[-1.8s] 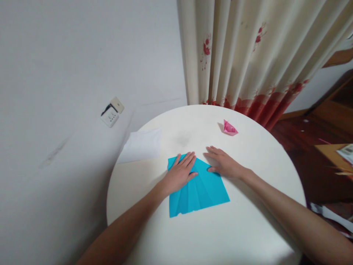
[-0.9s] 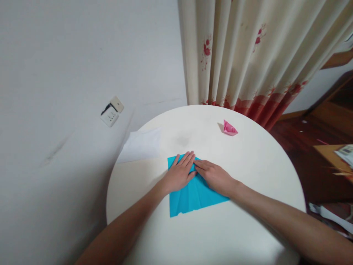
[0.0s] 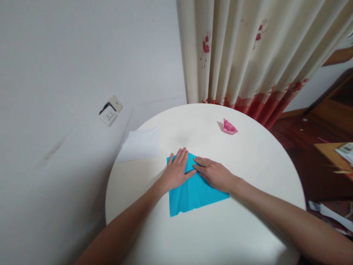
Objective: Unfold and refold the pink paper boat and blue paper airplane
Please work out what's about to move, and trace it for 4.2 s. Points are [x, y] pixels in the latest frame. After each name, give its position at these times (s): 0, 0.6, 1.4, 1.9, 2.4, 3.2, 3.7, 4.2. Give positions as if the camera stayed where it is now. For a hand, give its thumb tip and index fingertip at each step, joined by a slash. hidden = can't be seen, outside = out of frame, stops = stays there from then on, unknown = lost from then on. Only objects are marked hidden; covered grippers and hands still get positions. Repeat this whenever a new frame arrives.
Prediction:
right hand: [199, 174]/[192, 166] [199, 174]/[192, 171] [201, 176]/[194, 174] [196, 179]/[192, 162] [201, 171]/[197, 157] [201, 168]/[198, 156] [206, 155]/[206, 164] [203, 156]/[198, 166]

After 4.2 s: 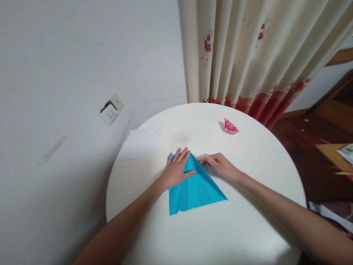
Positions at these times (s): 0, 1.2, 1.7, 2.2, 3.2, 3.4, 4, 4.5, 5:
left hand: [195, 172]/[191, 152] [189, 163]/[193, 154] [191, 165]/[192, 153] [195, 168]/[191, 152] [195, 170]/[190, 151] [196, 171]/[192, 152] [193, 168]/[190, 152] [194, 170]/[195, 157] [198, 175]/[192, 154]
right hand: [204, 155]/[198, 165] [198, 176]/[191, 176] [207, 192]/[197, 184] [205, 168]/[199, 164] [202, 190]/[195, 160] [202, 190]/[194, 161] unknown

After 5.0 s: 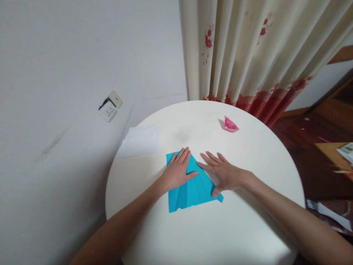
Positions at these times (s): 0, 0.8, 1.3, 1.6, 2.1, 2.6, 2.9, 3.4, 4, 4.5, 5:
left hand: [197, 173]/[192, 152] [199, 178]/[191, 152] [199, 177]/[192, 152] [199, 177]/[191, 152] [198, 177]/[192, 151] [192, 161]/[191, 150] [191, 160]/[191, 151] [192, 161]/[192, 156] [192, 163]/[190, 150] [192, 164]/[190, 149] unknown
right hand: [212, 200]/[196, 164] [212, 195]/[199, 158] [218, 195]/[202, 159] [199, 176]/[194, 155] unknown

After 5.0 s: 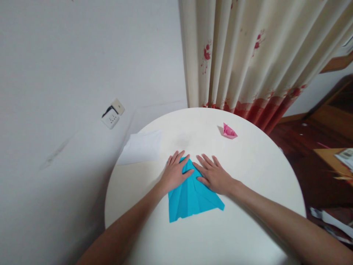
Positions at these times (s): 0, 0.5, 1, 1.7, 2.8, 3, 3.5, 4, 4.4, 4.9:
right hand: [197, 179]/[193, 163] [205, 196]/[197, 164] [197, 184]/[193, 166] unknown

